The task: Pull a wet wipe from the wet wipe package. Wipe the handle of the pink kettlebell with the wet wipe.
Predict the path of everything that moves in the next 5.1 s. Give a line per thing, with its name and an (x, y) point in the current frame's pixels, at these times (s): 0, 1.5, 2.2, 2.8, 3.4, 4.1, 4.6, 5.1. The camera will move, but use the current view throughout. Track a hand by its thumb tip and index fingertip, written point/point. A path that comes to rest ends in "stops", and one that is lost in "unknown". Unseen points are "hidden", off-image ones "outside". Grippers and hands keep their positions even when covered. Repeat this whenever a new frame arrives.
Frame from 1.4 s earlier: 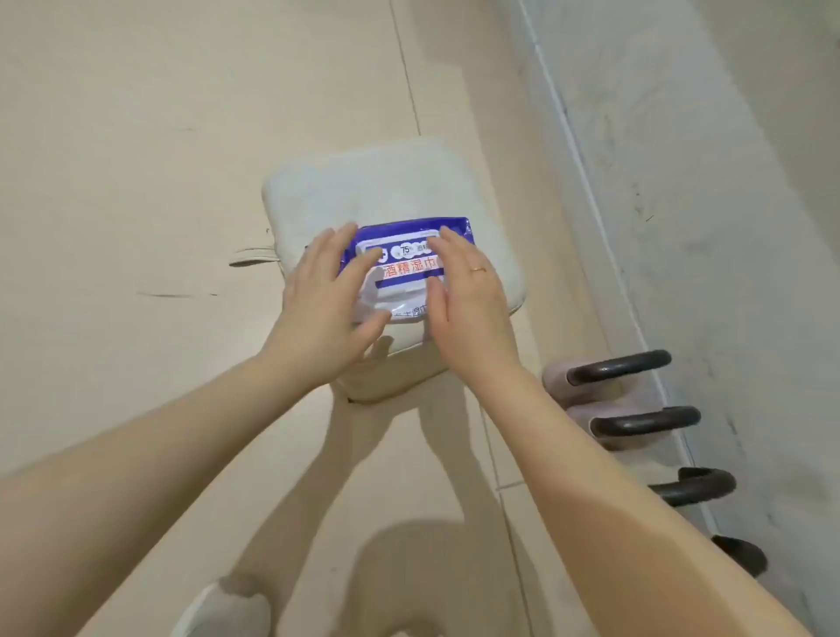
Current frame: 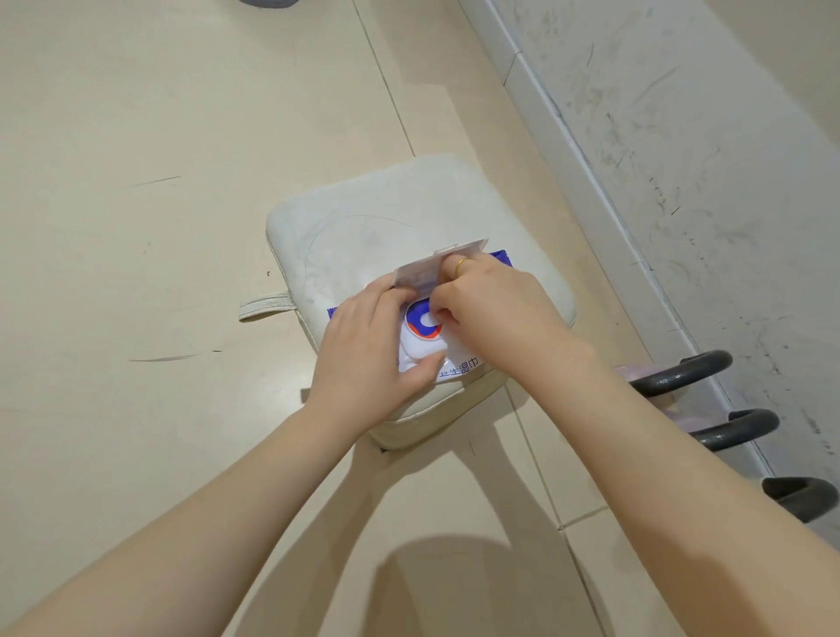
large blue and white wet wipe package: (423, 319) (435, 314) (404, 299) stops
white wet wipe: hidden (548, 299) (687, 448) (725, 501) (774, 429) (687, 376) (691, 370) (701, 352)
left hand: (436, 351)/(411, 307) (439, 344)/(438, 309) (694, 460)/(680, 437) (706, 465)/(684, 465) (688, 343)/(677, 343) (687, 381)/(689, 379) (690, 382)/(680, 367) (689, 381)/(676, 369)
right hand: (445, 302)/(432, 303) (553, 279)/(547, 280) (687, 418)/(675, 416) (765, 479)/(723, 465) (824, 421)/(817, 446) (708, 359)/(697, 372) (711, 355)/(696, 364) (710, 351)/(711, 340)

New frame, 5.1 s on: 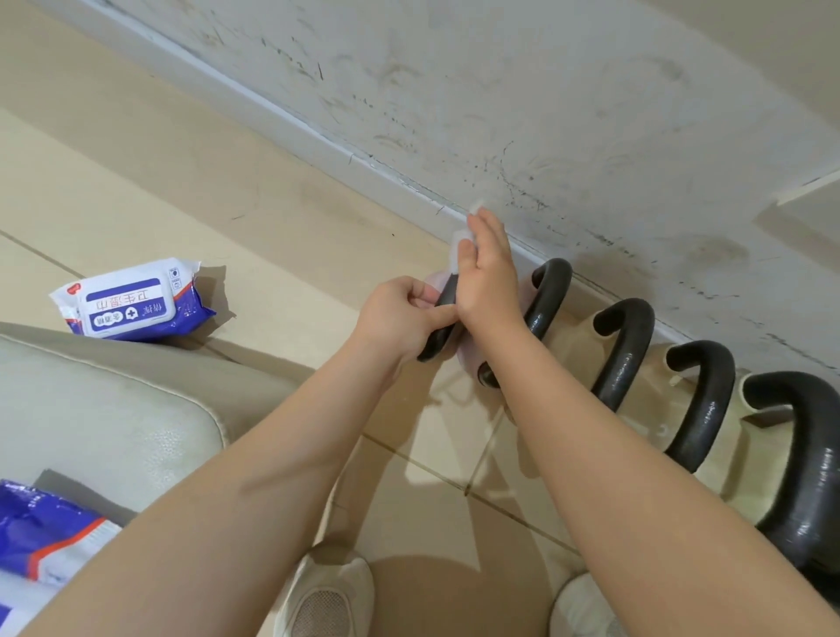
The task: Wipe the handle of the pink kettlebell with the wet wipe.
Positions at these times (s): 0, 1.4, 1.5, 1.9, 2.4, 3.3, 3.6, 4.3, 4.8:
white wet wipe: (462, 243) (481, 246) (470, 244) (450, 276) (427, 312) (465, 249) (441, 336) (457, 286) (493, 278)
left hand: (459, 308)/(442, 298) (459, 305)/(457, 295) (459, 303)/(457, 294) (368, 285)/(382, 286) (342, 258)/(362, 258) (406, 296)/(409, 280) (428, 320)/(428, 305) (427, 286)/(438, 278) (456, 350)/(450, 341)
right hand: (465, 243)/(465, 217) (491, 214)/(461, 226) (468, 225)/(449, 234) (413, 258)/(454, 297) (415, 378)/(392, 338) (436, 291)/(465, 239) (456, 326)/(430, 308) (462, 270)/(477, 234) (461, 245)/(436, 249)

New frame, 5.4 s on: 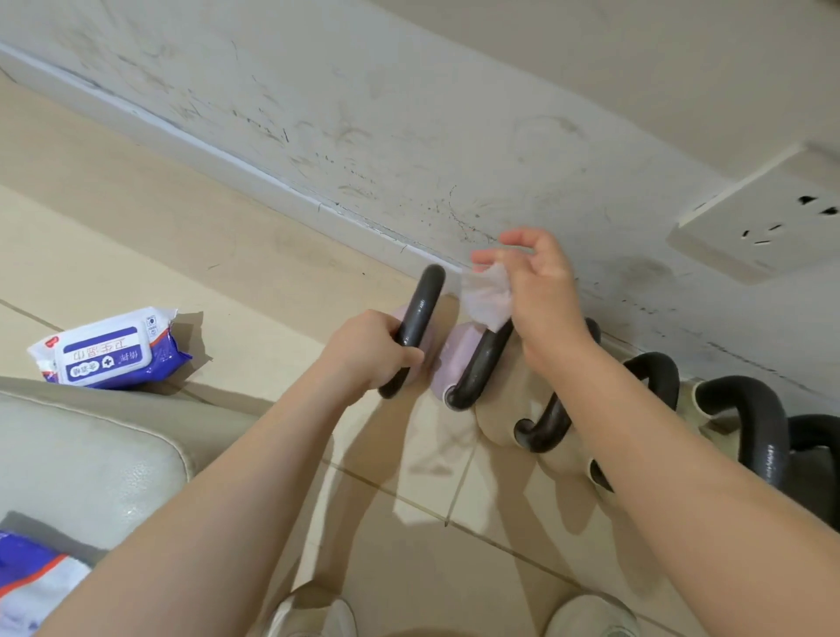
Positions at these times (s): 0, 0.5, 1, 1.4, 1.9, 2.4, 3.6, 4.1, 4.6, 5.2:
white wet wipe: (487, 294) (520, 282) (487, 335) (492, 320) (497, 302) (498, 311) (485, 371) (485, 334) (472, 360) (499, 329)
left hand: (418, 355)/(409, 354) (436, 330)/(433, 295) (489, 380)/(469, 388) (467, 413)/(454, 417) (474, 396)/(458, 404) (482, 377)/(473, 382) (421, 329)/(423, 364) (392, 341)/(403, 372) (421, 375)/(421, 404) (453, 400)/(465, 391)
right hand: (505, 251)/(500, 237) (494, 293)/(480, 274) (507, 329)/(477, 311) (491, 355)/(488, 359) (524, 305)/(508, 278) (519, 312)/(486, 314) (458, 400)/(498, 352) (441, 393)/(457, 382) (463, 426)/(461, 416) (460, 369)/(443, 370)

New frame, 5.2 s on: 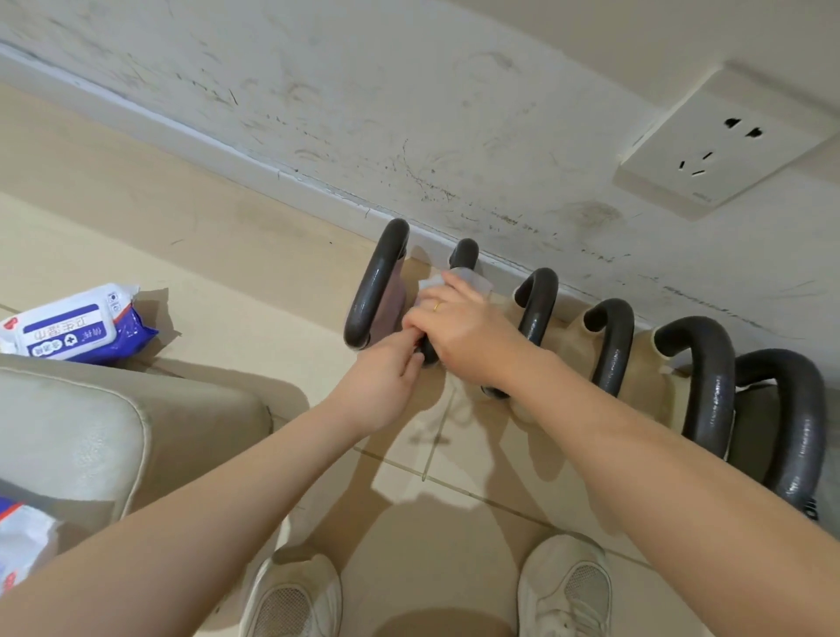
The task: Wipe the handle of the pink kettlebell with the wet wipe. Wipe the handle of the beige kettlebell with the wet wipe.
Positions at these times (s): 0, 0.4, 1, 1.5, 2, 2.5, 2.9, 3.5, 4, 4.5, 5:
white wet wipe: (459, 282) (447, 262) (437, 313) (616, 287) (529, 317) (525, 288) (530, 300) hidden hidden (533, 280) (521, 330)
left hand: (417, 353)/(430, 345) (428, 345)/(434, 303) (383, 303)/(403, 306) (512, 309)/(513, 306) (546, 342)/(509, 350) (550, 342)/(522, 357) (547, 343)/(518, 358) (549, 343)/(517, 351) (551, 341)/(526, 354) (527, 321)/(507, 337) (457, 292)/(474, 343)
right hand: (423, 324)/(408, 327) (446, 277)/(427, 265) (425, 377)/(418, 379) (640, 258)/(630, 244) (544, 323)/(517, 314) (573, 286)/(525, 278) (565, 291)/(520, 274) (544, 321)/(510, 321) (554, 292)/(509, 279) (523, 314)/(508, 326) (483, 397)/(499, 385)

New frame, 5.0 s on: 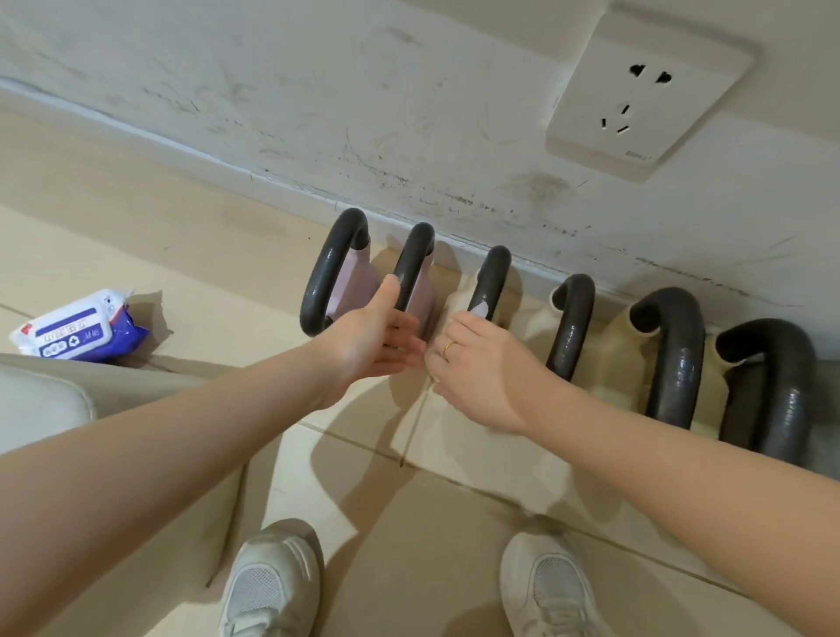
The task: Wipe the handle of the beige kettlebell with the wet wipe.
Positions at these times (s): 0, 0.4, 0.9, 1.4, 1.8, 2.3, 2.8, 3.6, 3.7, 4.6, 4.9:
white wet wipe: (476, 311) (486, 256) (485, 320) (485, 379) (482, 335) (426, 376) (476, 367) (583, 322) (581, 321) (569, 296) (554, 291)
left hand: (396, 276)/(424, 327) (430, 334)/(456, 338) (420, 384)/(462, 354) (418, 367)/(447, 349) (416, 361)/(440, 325) (410, 369)/(429, 303) (470, 360)/(474, 369) (585, 348)/(568, 325) (584, 347)/(571, 327) (569, 371)/(556, 365) (567, 370)/(558, 365)
right hand: (437, 381)/(459, 369) (473, 300)/(494, 254) (487, 349)/(460, 340) (473, 391)/(479, 357) (479, 352)/(494, 308) (460, 380)/(435, 370) (497, 352)/(469, 342) (585, 316)/(565, 306) (594, 328)/(582, 306) (581, 282)/(570, 286) (569, 270)/(563, 295)

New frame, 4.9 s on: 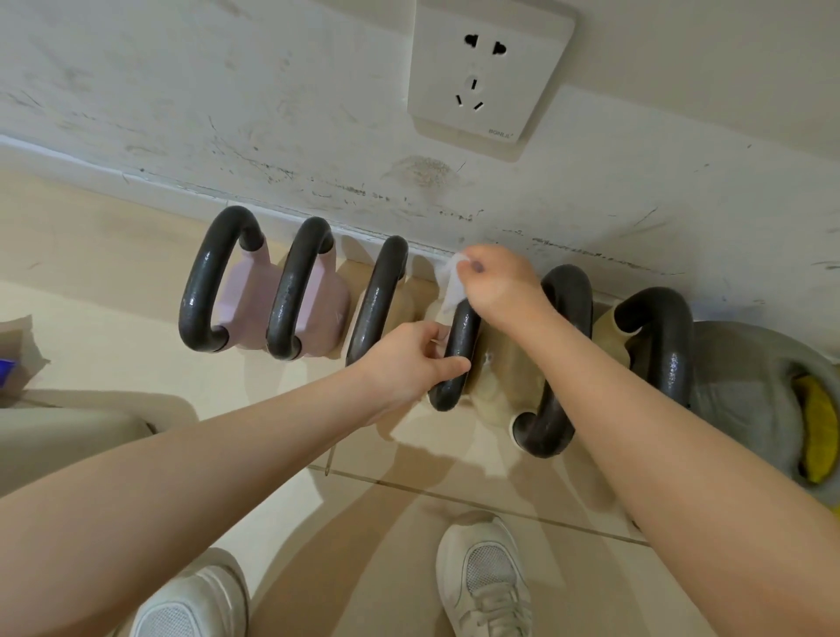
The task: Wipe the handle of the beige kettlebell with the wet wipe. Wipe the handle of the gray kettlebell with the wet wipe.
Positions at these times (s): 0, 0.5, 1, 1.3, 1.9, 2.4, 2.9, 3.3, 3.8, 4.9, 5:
white wet wipe: (454, 278) (445, 332) (433, 381) (441, 366) (457, 336) (472, 309) (457, 282) (461, 278) (463, 280) (632, 287) (635, 267)
left hand: (468, 357)/(463, 353) (458, 372)/(461, 338) (396, 356)/(405, 347) (404, 422)/(412, 394) (436, 357)/(449, 350) (488, 328)/(471, 329) (475, 342)/(460, 361) (474, 337)/(471, 355) (417, 323)/(431, 277) (562, 379)/(537, 352) (578, 395)/(555, 405)
right hand: (467, 255)/(462, 281) (449, 301)/(461, 315) (469, 390)/(482, 389) (437, 420)/(424, 390) (477, 315)/(467, 333) (480, 304)/(454, 298) (466, 289)/(451, 285) (484, 306)/(440, 264) (428, 305)/(471, 260) (675, 267)/(656, 265) (653, 261)/(639, 243)

